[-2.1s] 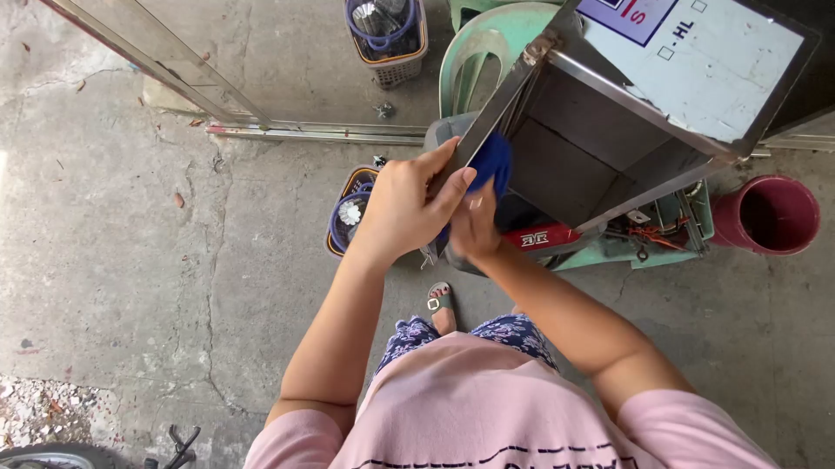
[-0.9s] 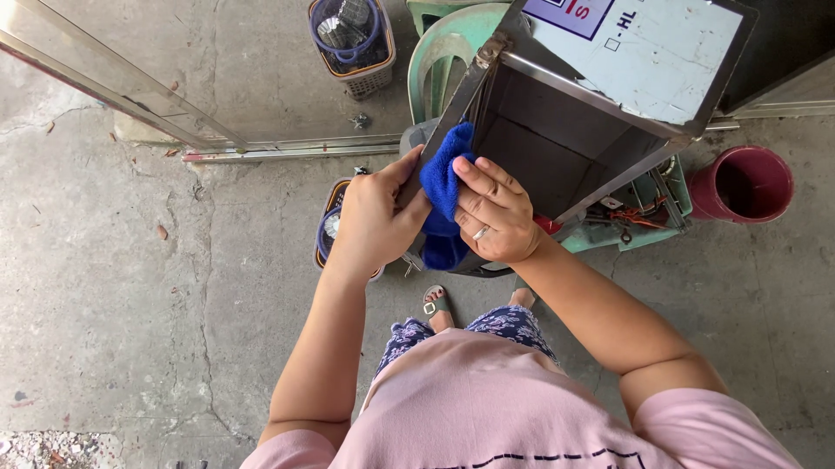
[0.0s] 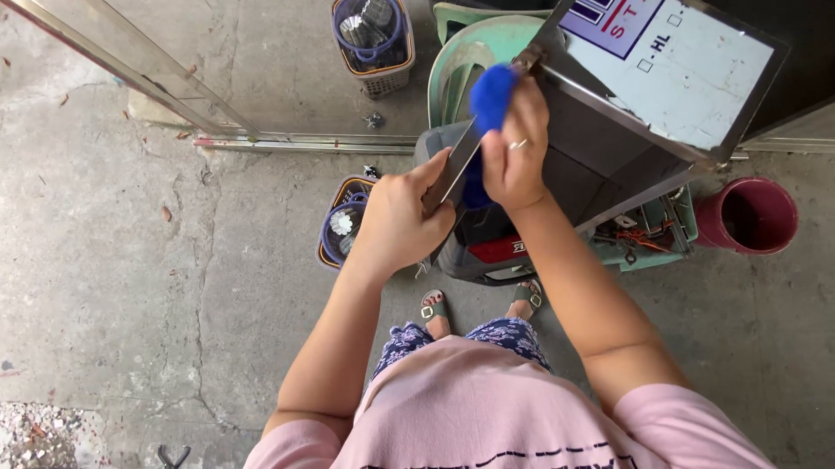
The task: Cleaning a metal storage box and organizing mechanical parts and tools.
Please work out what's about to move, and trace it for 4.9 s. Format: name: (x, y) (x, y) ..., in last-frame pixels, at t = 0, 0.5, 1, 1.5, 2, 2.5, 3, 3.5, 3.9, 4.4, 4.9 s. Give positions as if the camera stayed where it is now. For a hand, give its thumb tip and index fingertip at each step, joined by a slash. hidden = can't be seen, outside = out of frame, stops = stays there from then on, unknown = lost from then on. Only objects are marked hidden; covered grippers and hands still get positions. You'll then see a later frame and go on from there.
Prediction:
hinged metal storage box: (607, 128) (598, 126) (585, 112) (590, 115) (591, 117) (577, 133) (587, 142) (590, 99) (586, 100) (581, 107) (576, 117)
blue cloth: (492, 102) (484, 221) (523, 167) (526, 169) (524, 191) (608, 14) outside (364, 209) (345, 235) (390, 143) (472, 149)
left hand: (444, 211)/(448, 153) (440, 213)/(437, 141) (411, 227)/(412, 180) (410, 226)/(414, 177) (425, 230)/(421, 186) (423, 230)/(417, 248) (426, 227)/(423, 238) (417, 212)/(405, 218) (427, 224)/(414, 229) (410, 226)/(410, 203) (405, 241)/(404, 204)
right hand: (490, 133)/(495, 92) (489, 200)/(504, 188) (493, 166)/(497, 149) (503, 185)/(503, 166) (520, 202)/(520, 182) (559, 64)/(579, 39) (586, 20)/(590, 11) (390, 241)/(386, 224) (353, 262)/(361, 239) (396, 166)/(407, 159) (441, 190)/(448, 170)

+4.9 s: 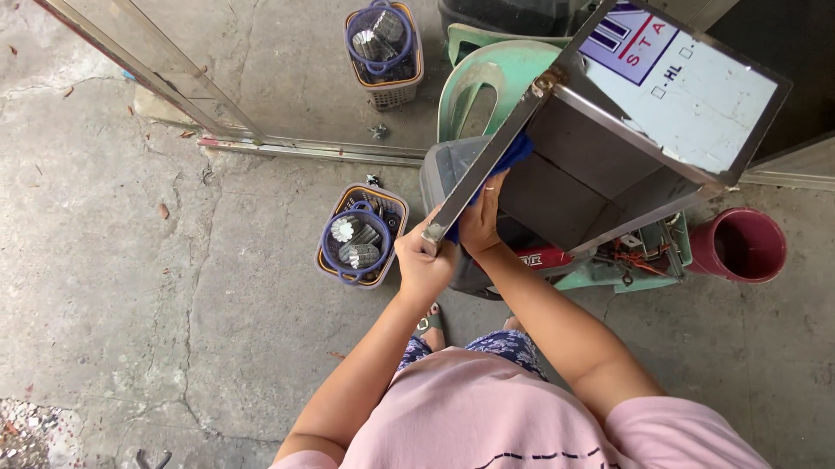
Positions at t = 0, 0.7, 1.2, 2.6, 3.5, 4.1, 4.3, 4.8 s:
hinged metal storage box: (620, 137) (625, 142) (632, 142) (641, 177) (669, 204) stops
blue cloth: (509, 156) (504, 165) (470, 216) (688, 259) (755, 228) (660, 223) (656, 255) (727, 141)
left hand: (443, 239)/(446, 203) (447, 237)/(450, 204) (448, 239)/(454, 203) (471, 259)/(480, 243) (769, 213)/(776, 187) (752, 227)/(773, 201) (749, 229)/(770, 206) (738, 228)/(743, 214)
right hand: (472, 193)/(483, 175) (471, 192)/(474, 164) (424, 253)/(439, 222) (684, 262)/(705, 266) (709, 248)/(716, 220) (664, 215)/(627, 211) (664, 234)/(631, 224) (719, 195)/(714, 180)

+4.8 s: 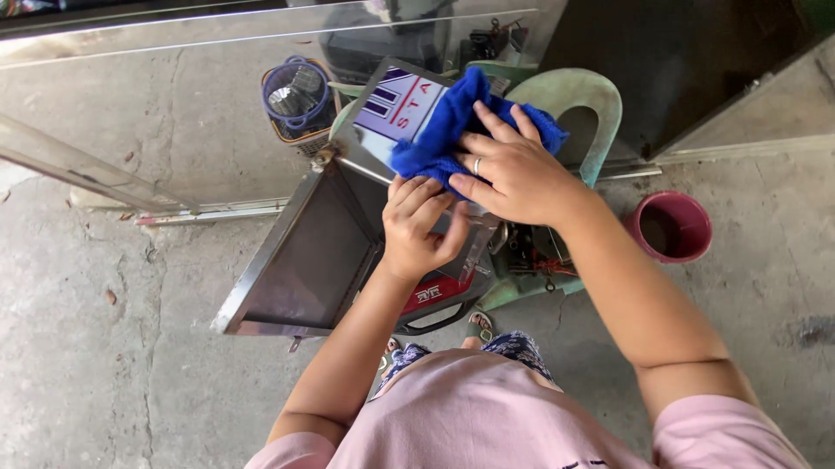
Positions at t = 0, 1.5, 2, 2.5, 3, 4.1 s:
hinged metal storage box: (398, 202) (355, 193) (316, 221) (303, 232) (300, 221) (308, 246)
blue cloth: (457, 128) (499, 160) (438, 306) (443, 306) (468, 260) (267, 176)
left hand: (454, 206)/(451, 193) (168, 194)/(143, 232) (269, 132)/(193, 129) (318, 136)/(270, 125) (323, 118)/(274, 107) (242, 293)/(197, 272)
right hand: (461, 177)/(470, 163) (523, 156)/(490, 135) (406, 252)/(422, 226) (448, 259)/(430, 258) (482, 237)/(473, 235) (272, 164)/(277, 148)

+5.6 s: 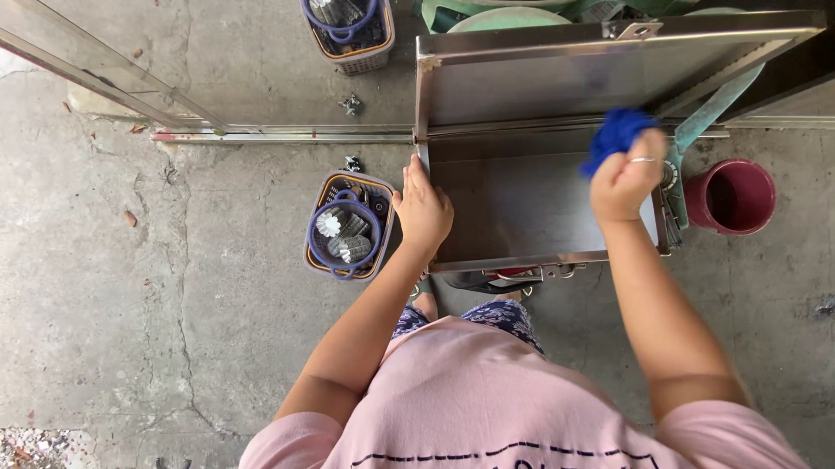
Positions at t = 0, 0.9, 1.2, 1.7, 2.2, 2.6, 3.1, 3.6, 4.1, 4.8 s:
hinged metal storage box: (541, 176) (544, 176) (550, 175) (549, 179) (597, 194) (594, 167) (583, 178) (565, 186) (556, 184) (556, 184)
blue cloth: (616, 139) (559, 206) (537, 235) (507, 249) (708, 215) (717, 205) (699, 178) (704, 264) (805, 170) (697, 182)
left hand: (437, 191)/(411, 156) (432, 205)/(416, 159) (441, 201)/(432, 154) (441, 194)/(429, 152) (574, 208)/(575, 194) (657, 262)/(639, 258) (635, 256)/(619, 262) (629, 266)/(613, 261) (651, 222)/(644, 203) (687, 195)/(677, 180)
right hand: (624, 153)/(628, 130) (559, 231)/(563, 204) (520, 257)/(531, 239) (516, 266)/(527, 268) (717, 217)/(710, 223) (709, 222)/(719, 212) (694, 171)/(707, 169) (699, 265)/(706, 261) outside (674, 220)/(657, 217)

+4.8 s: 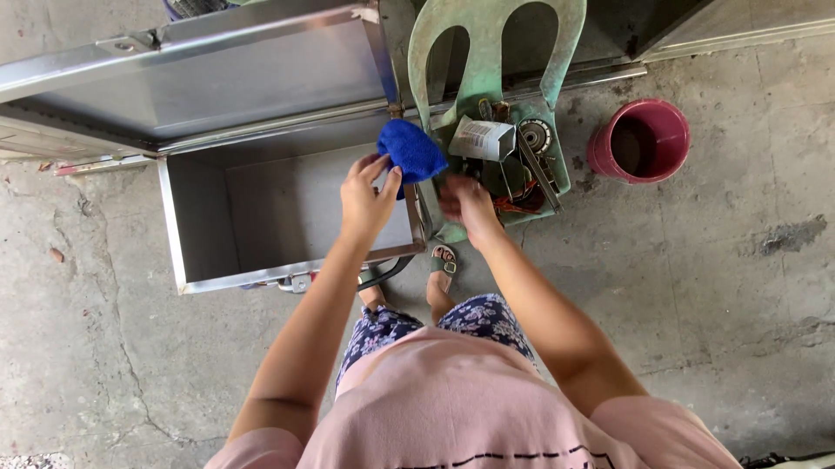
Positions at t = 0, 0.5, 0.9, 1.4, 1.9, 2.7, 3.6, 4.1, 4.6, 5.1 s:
blue cloth: (411, 151) (391, 165) (364, 216) (303, 262) (215, 324) (342, 207) (248, 212) (312, 83) (239, 50) (184, 25)
white plastic pouch with barcode: (481, 139) (491, 158) (491, 168) (462, 161) (201, 258) (379, 168) (330, 174) stops
left hand: (402, 169)/(392, 154) (361, 179)/(362, 175) (312, 203)/(329, 208) (339, 211)/(322, 182) (247, 256)/(245, 237) (371, 172)/(365, 159) (270, 178)/(285, 125) (269, 179)/(277, 161) (290, 190)/(299, 176) (324, 199)/(331, 189)
right hand: (454, 182)/(447, 179) (494, 184)/(499, 175) (480, 175)/(492, 166) (498, 179)/(506, 180) (239, 293)/(231, 288) (383, 231)/(386, 196) (296, 232)/(308, 189) (475, 39)/(499, 39) unknown

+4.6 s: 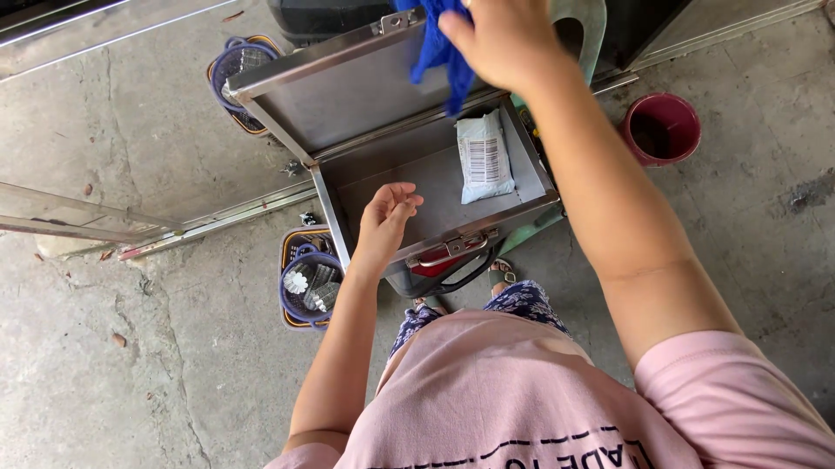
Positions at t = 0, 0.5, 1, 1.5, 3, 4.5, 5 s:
blue cloth: (470, 45) (412, 50) (412, 50) (412, 50) hidden hidden hidden
yellow and black screwdriver: (525, 137) (525, 137) (525, 137) (525, 137) (507, 100) (471, 76) (442, 104)
bundle of long metal strips: (577, 160) (577, 160) (577, 160) (577, 160) (533, 143) (476, 95) (455, 130)
left hand: (410, 202)/(413, 191) (430, 210)/(433, 202) (503, 165)/(499, 156) (516, 205)/(512, 209) (495, 196)/(503, 205) (467, 176)/(477, 192) (477, 193)/(469, 205)

